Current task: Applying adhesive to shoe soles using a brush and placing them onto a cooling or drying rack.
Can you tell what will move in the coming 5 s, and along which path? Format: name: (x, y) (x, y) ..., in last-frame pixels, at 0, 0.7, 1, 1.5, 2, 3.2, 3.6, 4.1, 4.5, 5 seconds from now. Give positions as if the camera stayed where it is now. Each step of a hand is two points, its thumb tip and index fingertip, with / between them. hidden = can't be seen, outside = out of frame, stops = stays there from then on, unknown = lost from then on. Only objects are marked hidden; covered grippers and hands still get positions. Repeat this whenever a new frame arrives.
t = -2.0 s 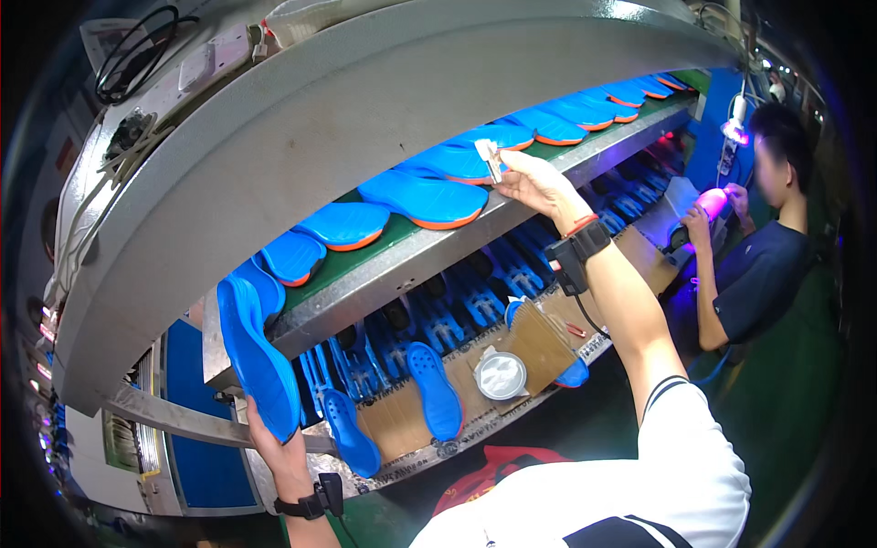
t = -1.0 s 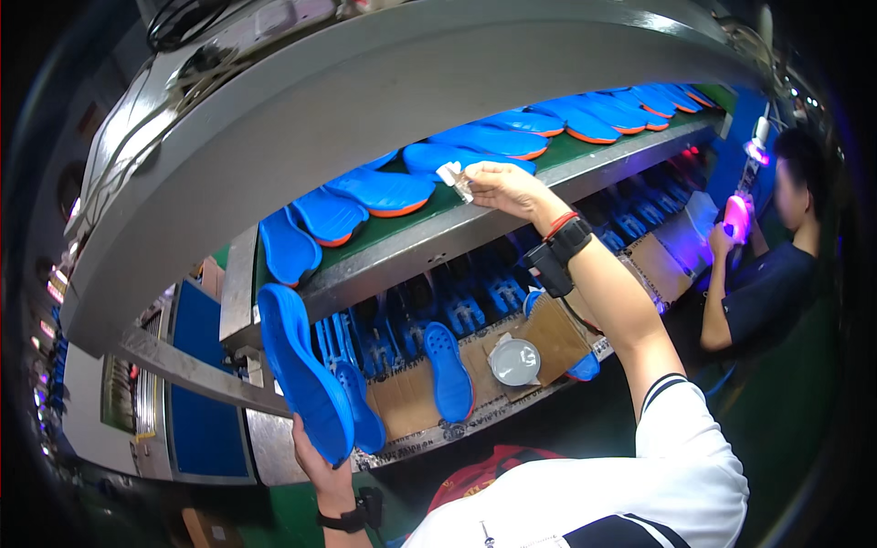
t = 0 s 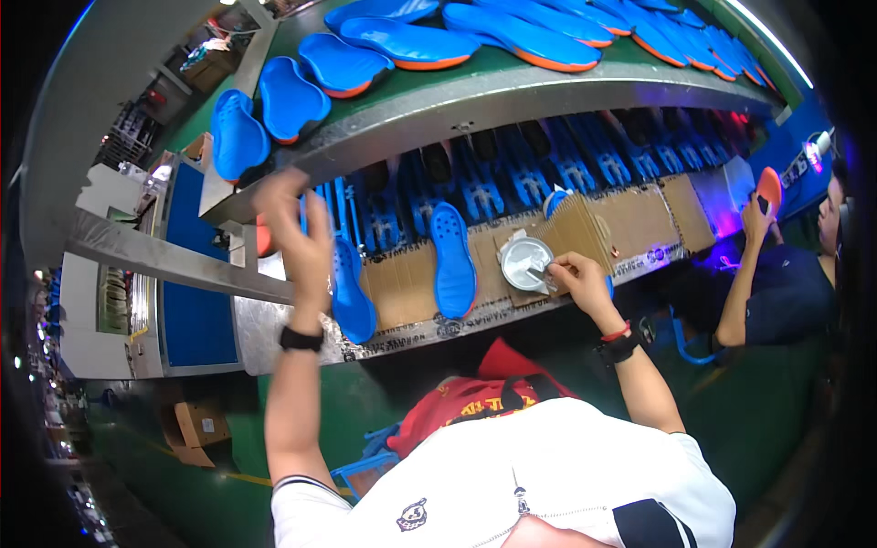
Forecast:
small adhesive brush: (541, 277) (524, 268) (526, 268) (509, 288) (490, 297) (551, 275) (554, 282) (537, 299) (529, 299) (514, 297)
blue shoe sole with orange trim: (237, 134) (237, 134) (237, 134) (237, 134) (237, 134) (237, 134) (237, 134) (259, 118) (276, 101) (276, 101)
blue shoe sole with orange trim: (452, 260) (423, 258) (413, 253) (415, 207) (422, 203) (396, 116) (339, 89) hidden hidden hidden
left hand: (313, 206)/(297, 186) (440, 311)/(434, 288) (446, 315)/(427, 285) (459, 292)/(441, 272) (459, 295)/(442, 277) (424, 193)/(393, 166) (307, 36)/(311, 26) (220, 129)/(216, 146) (309, 252)/(274, 246) (367, 321)/(364, 324)
right hand: (550, 269)/(550, 266) (524, 276)/(529, 272) (530, 275)/(534, 271) (530, 294)/(534, 285) (509, 304)/(514, 294) (572, 279)/(576, 273) (573, 283)/(576, 278) (554, 296)/(557, 291) (548, 296)/(551, 291) (530, 299)/(532, 295)

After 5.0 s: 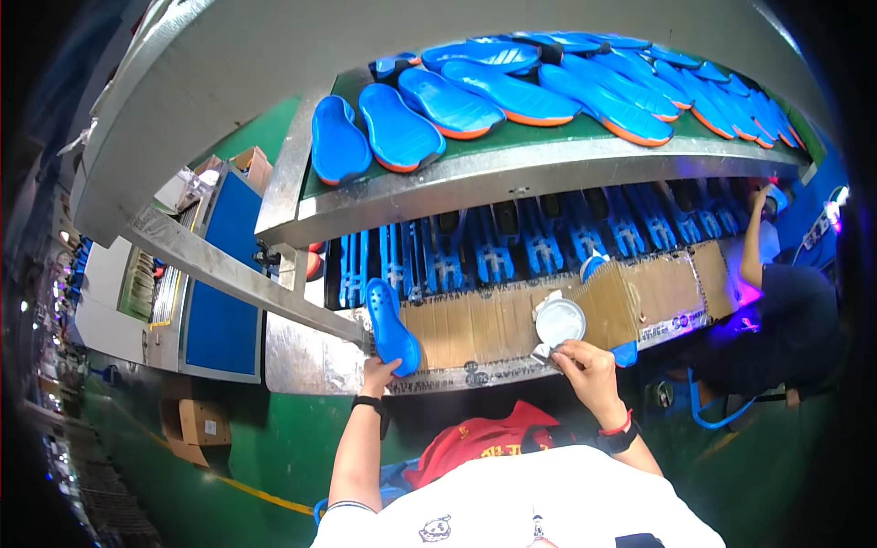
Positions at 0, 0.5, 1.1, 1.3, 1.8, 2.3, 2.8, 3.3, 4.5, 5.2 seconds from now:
small adhesive brush: (545, 353) (531, 354) (489, 357) (484, 362) (495, 355) (539, 344) (542, 340) (584, 330) hidden (587, 327)
blue shoe sole with orange trim: (391, 326) (397, 313) (410, 278) (414, 278) (427, 277) (282, 171) (301, 163) hidden hidden (303, 201)
left hand: (397, 360)/(393, 362) (431, 364)/(413, 341) (452, 360)/(424, 339) (455, 361)/(426, 340) (460, 363)/(432, 341) (293, 204)/(279, 193) (292, 175)/(279, 178) (357, 128)/(332, 129) (352, 125)/(326, 132) (324, 121)/(303, 128)
right hand: (560, 357)/(563, 353) (548, 359)/(550, 354) (504, 368)/(506, 358) (501, 370)/(503, 360) (511, 364)/(513, 354) (557, 349)/(562, 345) (557, 345)/(561, 341) (597, 332)/(600, 327) unknown

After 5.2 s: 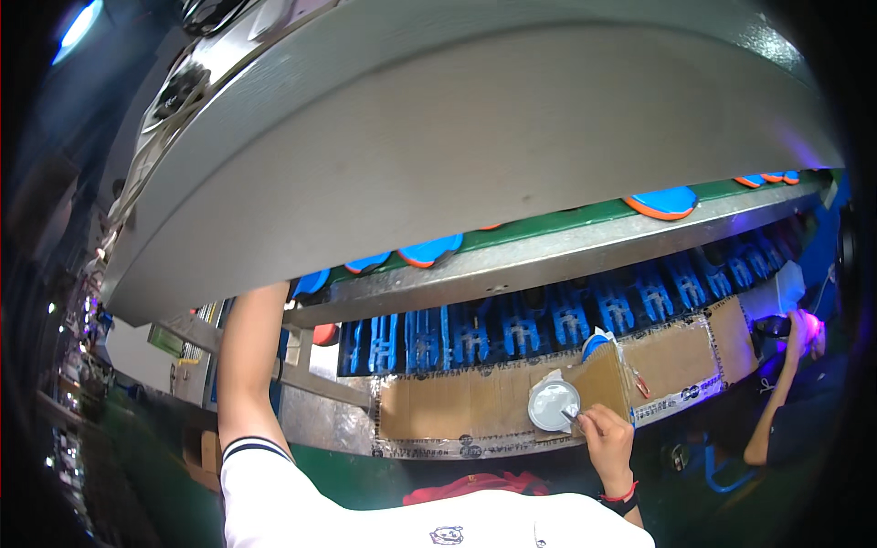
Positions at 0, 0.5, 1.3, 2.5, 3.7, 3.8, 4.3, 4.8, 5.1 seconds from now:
small adhesive brush: (570, 415) (539, 428) (534, 444) (536, 451) (527, 454) (526, 454) (515, 452) (484, 455) (472, 452)
blue shoe sole with orange trim: (311, 282) (310, 258) (320, 244) (332, 240) stops
stack of blue shoe soles: hidden hidden hidden hidden (238, 425) (238, 425) (238, 425) (276, 409) (276, 405)
left hand: (326, 210)/(311, 212) (266, 250)/(283, 257) (348, 272)/(285, 259) (346, 278)/(285, 258) (337, 268)/(287, 254) (333, 276)/(285, 261) (376, 434)/(395, 446) (306, 432)/(314, 436) (314, 422)/(320, 425)
right hand: (585, 420)/(588, 416) (553, 430)/(557, 426) (550, 445)/(554, 440) (550, 456)/(553, 452) (540, 458)/(544, 454) (539, 458)/(543, 455) (529, 455)/(532, 452) (496, 457)/(500, 453) (484, 455)/(488, 452)

